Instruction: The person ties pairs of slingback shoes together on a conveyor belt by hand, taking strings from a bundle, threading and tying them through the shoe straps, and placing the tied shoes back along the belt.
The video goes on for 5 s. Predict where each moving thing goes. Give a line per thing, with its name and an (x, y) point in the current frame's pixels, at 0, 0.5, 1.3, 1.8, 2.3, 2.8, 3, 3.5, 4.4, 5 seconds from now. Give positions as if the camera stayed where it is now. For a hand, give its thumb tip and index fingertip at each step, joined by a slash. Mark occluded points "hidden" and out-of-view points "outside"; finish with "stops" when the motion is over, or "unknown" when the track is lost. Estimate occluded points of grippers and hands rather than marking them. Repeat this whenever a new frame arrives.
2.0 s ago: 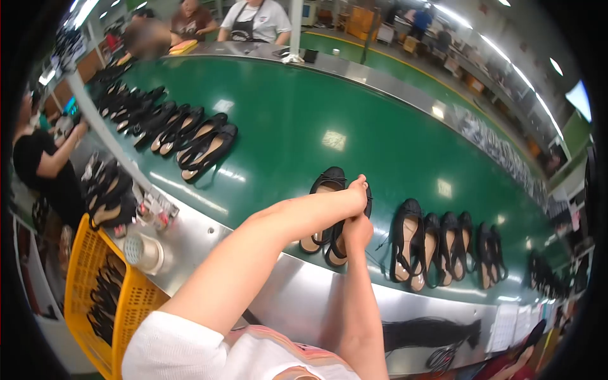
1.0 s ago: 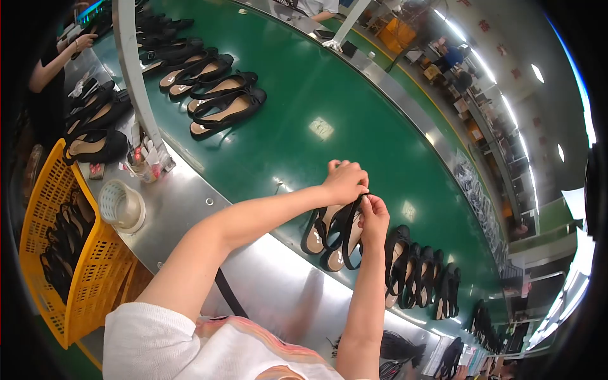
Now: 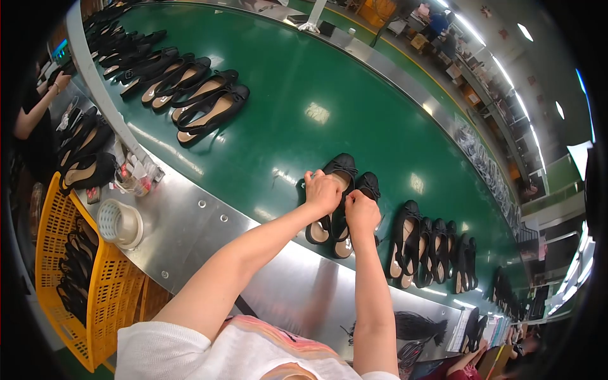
black slingback shoe: (330, 197) (334, 200) (366, 225) (366, 225) (366, 225) (366, 225) (366, 225) (366, 225) (366, 225) (401, 219)
black slingback shoe: (353, 215) (360, 219) (387, 238) (387, 238) (387, 238) (387, 238) (387, 238) (387, 238) (387, 238) (417, 230)
black slingback shoe: (203, 95) (203, 95) (203, 95) (203, 95) (203, 95) (203, 95) (203, 95) (203, 95) (203, 95) (239, 111)
black slingback shoe: (214, 115) (214, 115) (214, 115) (214, 115) (214, 115) (214, 115) (214, 115) (214, 115) (214, 115) (252, 129)
thin black string: (345, 196) (346, 194) (346, 200) (383, 195) (377, 190) (364, 210) (376, 207) (373, 208) (387, 223) (416, 216)
left hand: (336, 192)/(336, 193) (342, 195)/(344, 193) (310, 171)/(308, 174) (386, 198)/(387, 197) (394, 195)/(396, 197) (387, 216)/(379, 221) (393, 216)/(389, 214) (386, 214)/(391, 213) (384, 235)/(378, 235) (240, 131)/(235, 121)
right hand: (351, 197)/(353, 199) (352, 196)/(354, 199) (378, 217)/(381, 219) (413, 199)/(412, 201) (398, 197)/(391, 195) (390, 222)/(392, 221) (396, 219)/(399, 218) (389, 214)/(384, 217) (412, 230)/(411, 231) (424, 228)/(429, 227)

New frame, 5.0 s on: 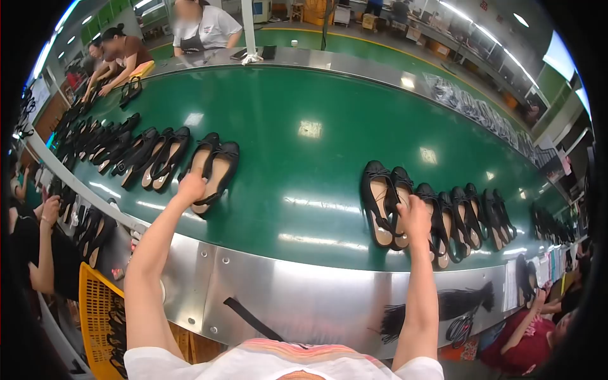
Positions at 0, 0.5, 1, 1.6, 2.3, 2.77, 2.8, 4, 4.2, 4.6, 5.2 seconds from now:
black slingback shoe: (199, 166) (226, 191) (226, 191) (226, 191) (268, 177) (301, 187) stops
black slingback shoe: (217, 176) (258, 198) (258, 198) (258, 198) (294, 191) (327, 215) stops
thin black string: hidden hidden hidden hidden (400, 304) (413, 292) (411, 289) (381, 252) (382, 252) (380, 254) (378, 256)

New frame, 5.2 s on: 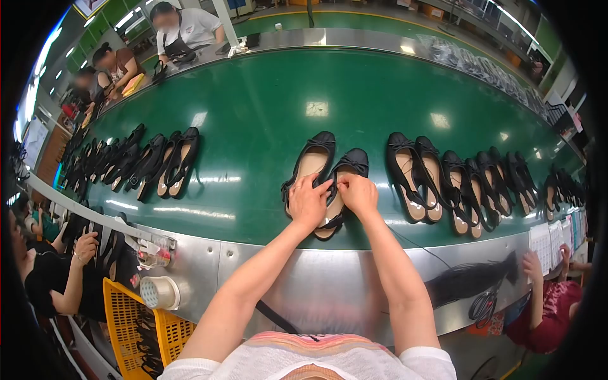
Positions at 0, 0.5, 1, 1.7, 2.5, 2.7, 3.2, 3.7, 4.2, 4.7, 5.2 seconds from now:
black slingback shoe: (311, 167) (312, 167) (309, 173) (337, 186) (340, 187) (340, 187) (342, 187) (342, 187) (343, 187) (343, 188) (355, 190)
black slingback shoe: (340, 193) (342, 195) (340, 198) (374, 189) (379, 189) (379, 189) (379, 191) (380, 192) (381, 192) (382, 192) (393, 194)
thin black string: (399, 233) (354, 177) (332, 170) (345, 181) (347, 183) (348, 183) (349, 184) (349, 180) (351, 183) (350, 181) (359, 190)
left hand: (326, 193)/(330, 182) (312, 176)/(309, 173) (320, 203)/(309, 195) (340, 182)/(339, 180) (340, 181)/(339, 181) (340, 181)/(339, 181) (341, 181)/(340, 183) (341, 181)/(341, 183) (344, 183)/(343, 184) (344, 180)/(343, 178) (309, 175)/(311, 175)
right hand: (341, 184)/(342, 183) (352, 186)/(357, 171) (331, 164)/(331, 164) (348, 179)/(353, 182) (350, 184)/(356, 186) (350, 186)/(356, 187) (350, 184)/(356, 188) (352, 182)/(356, 185) (355, 183)/(360, 184) (350, 183)/(357, 185) (393, 194)/(400, 194)

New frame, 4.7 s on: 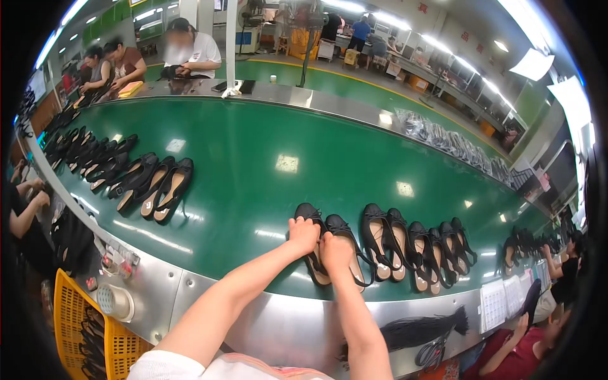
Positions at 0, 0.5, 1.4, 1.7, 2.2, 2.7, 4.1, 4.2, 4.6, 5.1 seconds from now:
black slingback shoe: (312, 243) (322, 246) (322, 246) (322, 246) (322, 246) (322, 246) (322, 246) (322, 246) (334, 256) (353, 238)
black slingback shoe: (347, 251) (356, 253) (356, 253) (356, 253) (356, 253) (356, 253) (356, 253) (356, 253) (362, 256) (375, 248)
black slingback shoe: (174, 190) (174, 190) (174, 190) (174, 190) (174, 190) (174, 190) (174, 190) (174, 190) (174, 190) (190, 195)
thin black string: (321, 237) (330, 244) (324, 225) (306, 233) (321, 267) (327, 255) (352, 253) (359, 257) (347, 246) (359, 235)
left hand: (315, 236)/(314, 234) (284, 226)/(286, 227) (322, 239)/(323, 238) (301, 241)/(304, 238) (333, 283)/(334, 282) (340, 256)/(337, 260) (354, 261)/(359, 257) (358, 261)/(357, 263) (327, 254)/(325, 235) (184, 192)/(172, 193)
right hand: (321, 239)/(327, 241) (359, 252)/(365, 252) (330, 227)/(326, 228) (310, 237)/(305, 241) (330, 279)/(329, 278) (351, 280)/(355, 277) (365, 254)/(361, 253) (377, 252)/(371, 251) (353, 259)/(364, 251) (359, 234)/(370, 229)

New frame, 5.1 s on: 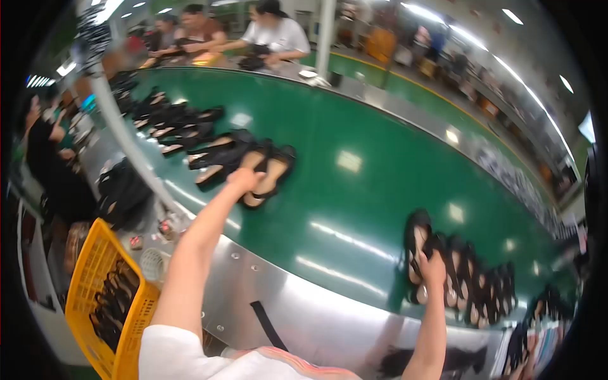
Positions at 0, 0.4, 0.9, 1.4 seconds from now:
black slingback shoe: (249, 166) (298, 192) (348, 229) (354, 231)
black slingback shoe: (270, 177) (317, 204) (360, 248) (367, 251)
thin black string: (423, 253) (434, 247) (434, 247) hidden
thin black string: hidden hidden (410, 349) (414, 306)
left hand: (263, 173)/(249, 170) (305, 201)/(302, 200) (348, 245)/(341, 242) (355, 247)/(364, 240)
right hand: (424, 253)/(435, 250) (431, 327)/(433, 324) (410, 351)/(411, 348) (399, 272)/(398, 270)

